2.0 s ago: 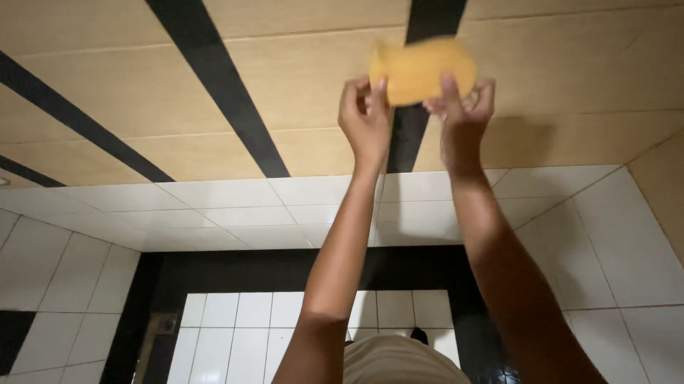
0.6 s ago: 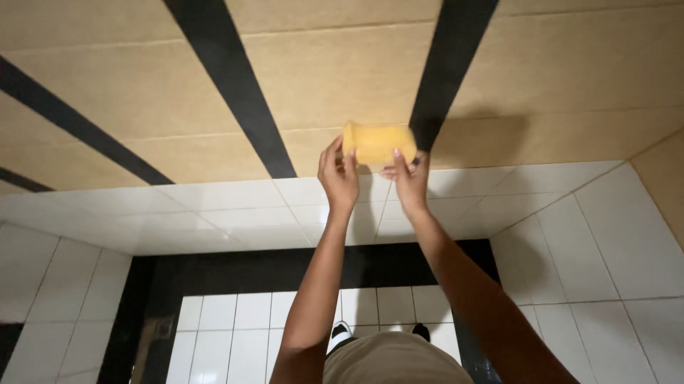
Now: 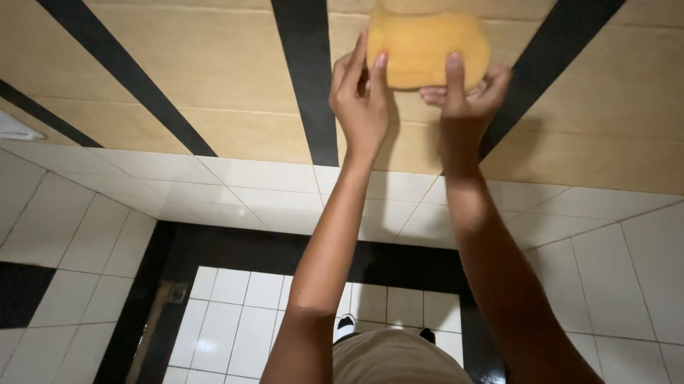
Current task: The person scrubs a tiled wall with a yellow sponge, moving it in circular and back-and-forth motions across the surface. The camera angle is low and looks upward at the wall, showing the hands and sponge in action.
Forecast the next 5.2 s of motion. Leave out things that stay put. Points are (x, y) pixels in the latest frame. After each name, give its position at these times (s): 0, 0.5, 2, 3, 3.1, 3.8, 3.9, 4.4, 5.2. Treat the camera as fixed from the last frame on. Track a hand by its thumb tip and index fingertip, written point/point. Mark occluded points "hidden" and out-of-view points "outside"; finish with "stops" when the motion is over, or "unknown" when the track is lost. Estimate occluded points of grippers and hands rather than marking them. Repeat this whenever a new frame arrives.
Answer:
yellow sponge: (426, 50) (371, 119) (267, 48) (421, 46) (432, 38) (469, 91) (493, 65) (405, 119) (256, 51)
left hand: (386, 58)/(364, 33) (342, 122)/(329, 104) (224, 46)/(207, 27) (396, 57)/(360, 23) (406, 50)/(371, 17) (448, 99)/(419, 79) (461, 80)/(435, 50) (380, 131)/(362, 102) (242, 59)/(199, 25)
right hand: (460, 52)/(479, 62) (391, 130)/(405, 138) (289, 63)/(320, 69) (455, 59)/(471, 66) (467, 52)/(485, 58) (495, 97)/(527, 87) (519, 78)/(545, 65) (422, 133)/(439, 126) (275, 68)/(291, 68)

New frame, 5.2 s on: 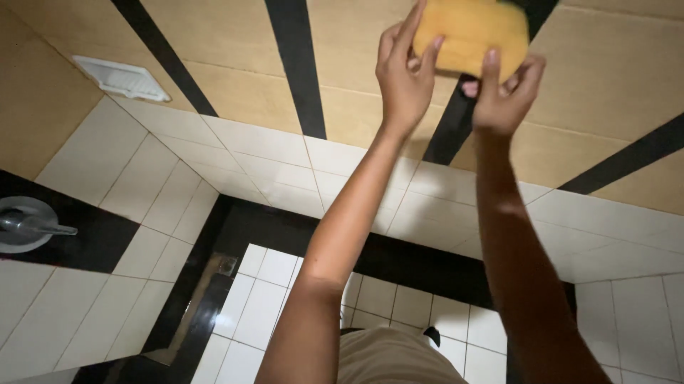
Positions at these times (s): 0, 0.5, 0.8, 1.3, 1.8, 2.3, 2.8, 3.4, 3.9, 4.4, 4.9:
yellow sponge: (471, 35) (441, 64) (450, 18) (370, 87) (342, 19) (324, 65) (329, 36) (399, 11) (371, 80) (330, 68) (259, 32)
left hand: (440, 42)/(421, 3) (415, 70)/(398, 40) (419, 25)/outside (346, 90)/(333, 70) (320, 27)/outside (303, 71)/(287, 49) (309, 44)/(286, 15) (366, 14)/outside (347, 88)/(329, 71) (327, 84)/(303, 48) (262, 48)/(231, 10)
right hand: (494, 55)/(506, 56) (461, 79)/(471, 82) (473, 32)/(488, 42) (391, 99)/(402, 104) (360, 29)/(378, 39) (340, 74)/(355, 84) (349, 47)/(369, 57) (425, 21)/(446, 34) (385, 86)/(412, 85) (334, 84)/(352, 57) (271, 51)/(273, 17)

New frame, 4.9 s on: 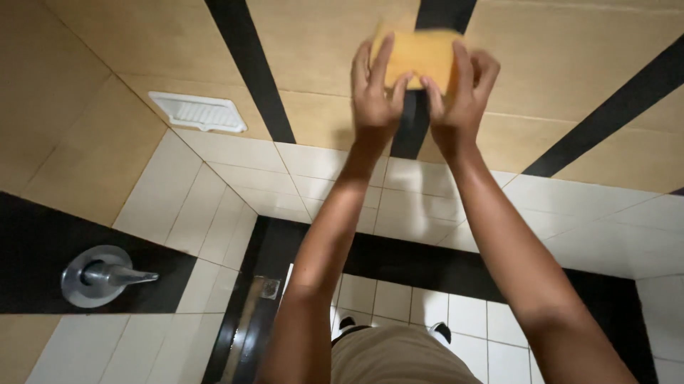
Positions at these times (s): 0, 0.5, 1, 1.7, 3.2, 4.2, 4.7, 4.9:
yellow sponge: (418, 60) (374, 80) (355, 51) (352, 81) (406, 45) (308, 33) (287, 87) (274, 67)
left hand: (407, 75)/(391, 39) (366, 95)/(347, 61) (352, 68)/(324, 34) (345, 98)/(326, 67) (375, 70)/(397, 27) (293, 48)/(294, 12) (274, 99)/(270, 77) (265, 84)/(261, 56)
right hand: (426, 78)/(454, 44) (382, 100)/(400, 71) (374, 70)/(386, 40) (367, 98)/(377, 74) (415, 69)/(403, 38) (317, 43)/(296, 22) (293, 99)/(273, 84) (283, 77)/(262, 59)

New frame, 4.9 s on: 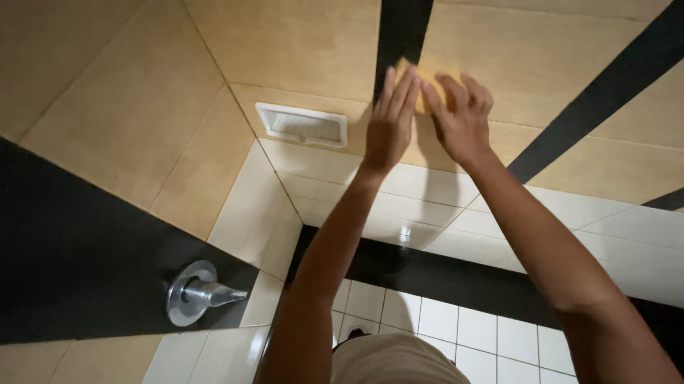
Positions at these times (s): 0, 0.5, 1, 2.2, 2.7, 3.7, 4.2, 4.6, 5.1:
yellow sponge: (427, 89) (404, 64) (371, 39) (269, 35) (255, 49) outside outside outside outside
left hand: (406, 104)/(417, 77) (388, 81)/(392, 53) (354, 56)/(357, 24) (263, 49)/(254, 21) (255, 71)/(242, 40) outside outside outside outside
right hand: (433, 98)/(423, 80) (413, 79)/(400, 61) (380, 59)/(366, 27) (283, 49)/(258, 21) (275, 63)/(245, 40) outside outside unknown

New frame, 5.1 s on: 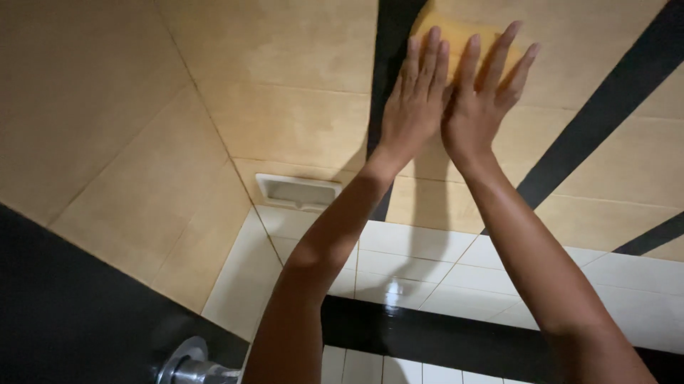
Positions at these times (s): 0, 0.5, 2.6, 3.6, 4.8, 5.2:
yellow sponge: (465, 48) (478, 2) (646, 29) outside outside outside
left hand: (445, 85)/(444, 44) (463, 27)/outside (636, 45)/(649, 12) (683, 44)/outside outside (651, 151)/outside
right hand: (453, 62)/(471, 39) (469, 21)/outside unknown

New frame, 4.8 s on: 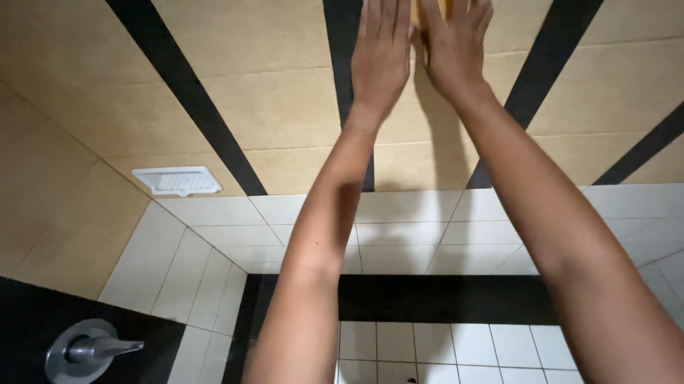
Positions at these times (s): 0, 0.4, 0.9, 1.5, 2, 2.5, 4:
yellow sponge: (421, 9) (417, 64) outside outside (512, 14) outside (588, 32)
left hand: (411, 30)/outside (397, 92)/(408, 58) (422, 17)/outside (452, 10)/outside (485, 53)/(502, 12) (544, 15)/outside (566, 70)/(583, 33)
right hand: (424, 26)/outside (427, 80)/(419, 55) unknown

